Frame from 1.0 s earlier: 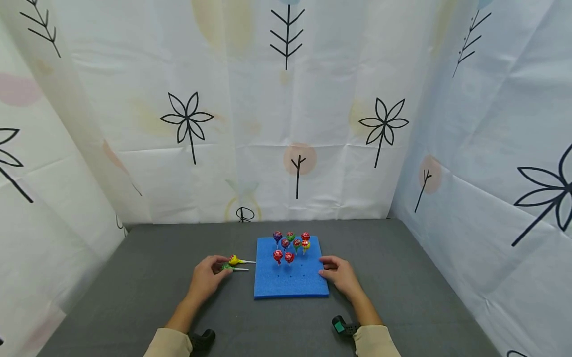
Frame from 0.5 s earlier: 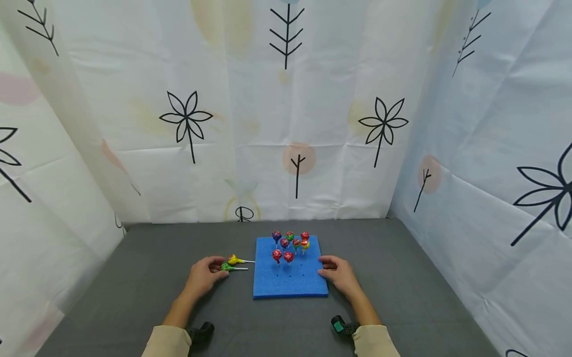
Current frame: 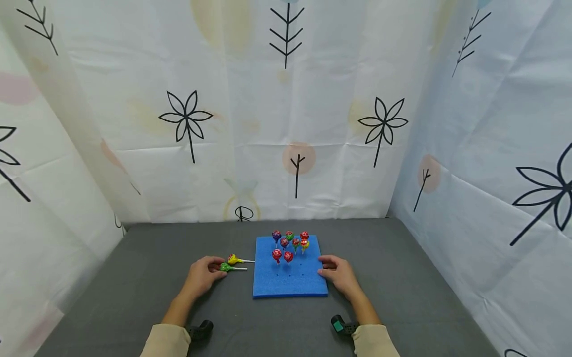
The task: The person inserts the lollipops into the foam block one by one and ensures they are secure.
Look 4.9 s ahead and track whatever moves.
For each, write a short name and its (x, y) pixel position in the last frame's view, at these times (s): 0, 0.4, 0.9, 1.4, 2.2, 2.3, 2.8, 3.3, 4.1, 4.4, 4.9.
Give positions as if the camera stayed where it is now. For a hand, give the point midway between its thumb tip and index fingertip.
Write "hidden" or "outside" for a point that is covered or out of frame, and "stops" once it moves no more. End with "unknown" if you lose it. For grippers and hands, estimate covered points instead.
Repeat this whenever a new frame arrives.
green-wrapped lollipop: (226, 267) (228, 266) (230, 260) (240, 252) (252, 246) (253, 246) (256, 244) (260, 244) (269, 243) stops
left hand: (222, 269) (223, 268) (227, 262) (236, 254) (250, 247) (250, 247) (253, 246) (260, 246) (269, 244) stops

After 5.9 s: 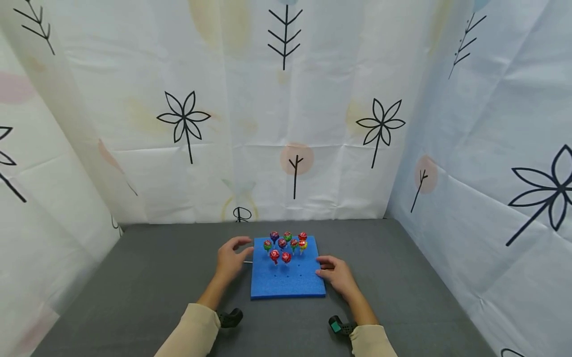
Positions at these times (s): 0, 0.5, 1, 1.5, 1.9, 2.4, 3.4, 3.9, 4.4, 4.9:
yellow-wrapped lollipop: (231, 260) (231, 260) (231, 260) (232, 260) (232, 260) (232, 260) (238, 244) (244, 244) (251, 251) (258, 259)
left hand: (249, 245) (240, 251) (232, 256) (230, 260) (229, 262) (229, 261) (236, 245) (243, 244) (251, 250) (257, 258)

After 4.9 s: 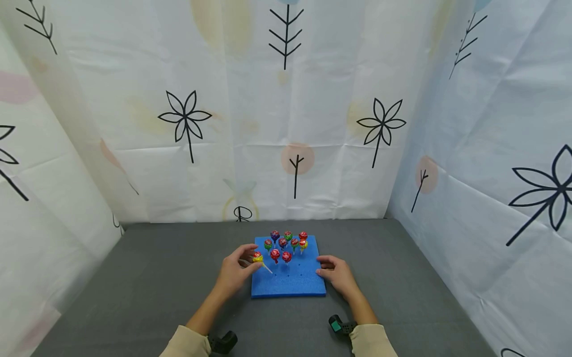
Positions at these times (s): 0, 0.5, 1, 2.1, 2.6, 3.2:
yellow-wrapped lollipop: (258, 258) (263, 262) (266, 260) (272, 262) stops
left hand: (258, 257) (262, 262) (265, 261) (272, 263) stops

